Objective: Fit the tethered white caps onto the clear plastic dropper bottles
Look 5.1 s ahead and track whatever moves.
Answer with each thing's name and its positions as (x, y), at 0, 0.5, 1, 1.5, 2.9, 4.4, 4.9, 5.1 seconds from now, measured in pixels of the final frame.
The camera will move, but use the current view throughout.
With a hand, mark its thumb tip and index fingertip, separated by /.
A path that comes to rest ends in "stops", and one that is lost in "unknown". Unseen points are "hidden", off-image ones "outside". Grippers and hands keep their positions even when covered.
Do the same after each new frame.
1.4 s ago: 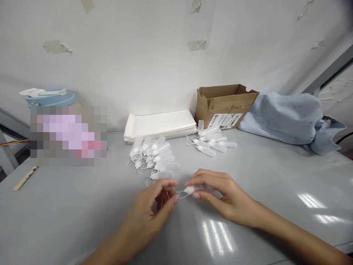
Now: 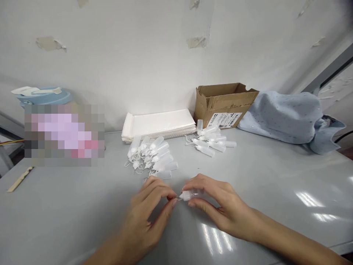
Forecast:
clear dropper bottle with white cap: (192, 195) (189, 201) (140, 138) (152, 141) stops
clear dropper bottle with white cap: (206, 151) (206, 151) (206, 151) (204, 153) (185, 187) (187, 191) stops
left hand: (171, 201)/(178, 204) (172, 205)/(181, 212) (133, 153)/(136, 152) (147, 168)/(151, 162) (162, 186)/(168, 189) (167, 195)/(174, 199) (166, 192)/(173, 196) (168, 195)/(175, 199)
right hand: (193, 200)/(182, 191) (190, 206)/(180, 203) (204, 160)/(200, 148) (206, 155)/(200, 151) (194, 190)/(183, 184) (200, 192)/(183, 191) stops

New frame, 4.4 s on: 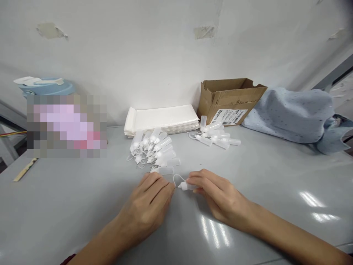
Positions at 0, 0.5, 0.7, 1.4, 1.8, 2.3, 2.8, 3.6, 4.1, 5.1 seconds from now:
clear dropper bottle with white cap: (190, 186) (190, 184) (190, 186) (191, 181) (191, 188) (167, 149) (164, 146) stops
clear dropper bottle with white cap: (204, 141) (204, 141) (204, 141) (204, 141) (204, 141) (204, 141) (206, 141) (200, 146) (200, 161) (198, 176)
left hand: (169, 189)/(176, 194) (168, 187)/(175, 190) (170, 189)/(177, 194) (169, 187)/(174, 191) (171, 192)/(178, 197) (151, 164)/(154, 168) (146, 160)/(150, 158) (140, 157)/(145, 150) (166, 181)/(175, 172) (167, 189)/(175, 192)
right hand: (202, 187)/(186, 186) (200, 186)/(186, 183) (200, 187)/(185, 184) (198, 184)/(185, 180) (201, 187)/(184, 186) (202, 170)/(197, 149) (205, 157)/(201, 142) (209, 152)/(205, 153) (208, 163)/(212, 165) (209, 181)/(208, 187)

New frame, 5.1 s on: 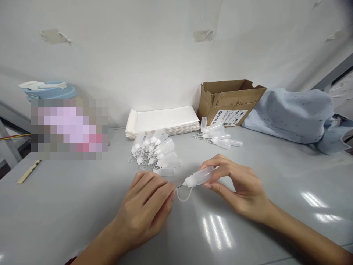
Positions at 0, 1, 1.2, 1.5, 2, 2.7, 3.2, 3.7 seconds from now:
clear dropper bottle with white cap: (199, 177) (199, 179) (199, 179) (199, 180) (197, 183) (193, 188) (198, 197) (197, 206)
left hand: (169, 190)/(177, 193) (171, 191)/(178, 194) (171, 192)/(179, 195) (172, 191)/(180, 195) (172, 195)/(181, 198) (172, 197)/(180, 204) (179, 205)/(183, 205) (184, 212)/(185, 214)
right hand: (209, 181)/(209, 188) (208, 180)/(212, 185) (209, 180)/(212, 186) (209, 181)/(211, 187) (207, 183)/(209, 191) (213, 183)/(207, 200) (199, 196)/(199, 200) (204, 194)/(202, 207)

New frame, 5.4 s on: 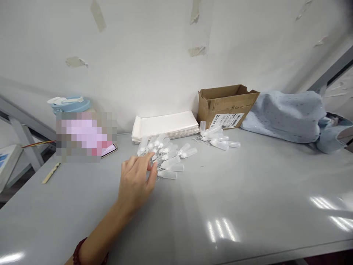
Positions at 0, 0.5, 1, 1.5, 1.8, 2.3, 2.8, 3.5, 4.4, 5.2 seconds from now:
clear dropper bottle with white cap: (220, 145) (220, 144) (220, 144) (198, 168) (194, 179) (200, 167) (198, 174) (195, 182) (195, 182) (196, 187)
left hand: (155, 163)/(156, 156) (156, 165)/(158, 157) (157, 168)/(160, 160) (173, 180)/(176, 170) (173, 181)/(177, 183) (167, 177)/(172, 175) (170, 179)/(175, 181) (174, 178)/(175, 189) (175, 179)/(175, 191) (178, 187)/(178, 197)

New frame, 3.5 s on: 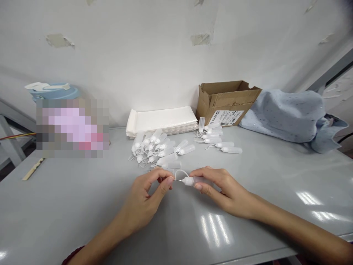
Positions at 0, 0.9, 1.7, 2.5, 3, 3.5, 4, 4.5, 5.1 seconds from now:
clear dropper bottle with white cap: (194, 181) (194, 181) (195, 187) (197, 189) (196, 188) (195, 192) (197, 188) (197, 193) (165, 149)
left hand: (172, 177)/(172, 188) (172, 178)/(172, 190) (175, 186)/(175, 197) (178, 191)/(179, 198) (177, 190)/(181, 197) (179, 195)/(182, 204) (175, 190)/(184, 193) (176, 196)/(185, 200) (152, 159)/(154, 156)
right hand: (195, 184)/(187, 180) (195, 184)/(187, 181) (195, 191)/(188, 188) (197, 191)/(190, 190) (195, 191)/(189, 190) (191, 199)/(185, 192) (194, 192)/(192, 190) (192, 198)/(191, 196) (211, 151)/(213, 142)

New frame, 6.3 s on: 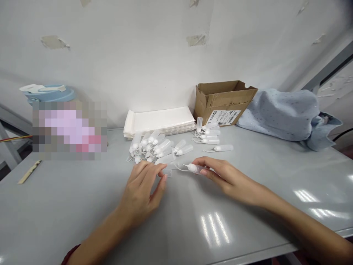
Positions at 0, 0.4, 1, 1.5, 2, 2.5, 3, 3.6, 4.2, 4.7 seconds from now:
clear dropper bottle with white cap: (197, 169) (194, 176) (192, 177) (190, 180) (190, 183) stops
left hand: (163, 176)/(169, 169) (164, 178)/(170, 178) (167, 179)/(172, 182) (169, 183)/(175, 185) (170, 186)/(177, 187) (171, 188)/(178, 189) (170, 185)/(176, 188) (169, 188)/(176, 192) (171, 191)/(179, 194) (172, 191)/(178, 195)
right hand: (202, 170)/(191, 169) (199, 177)/(187, 175) (198, 180)/(188, 176) (198, 185)/(186, 180) (197, 187)/(186, 184) (196, 189)/(185, 185) (196, 186)/(187, 180) (197, 185)/(188, 179) (199, 185)/(188, 181) (194, 187)/(187, 180)

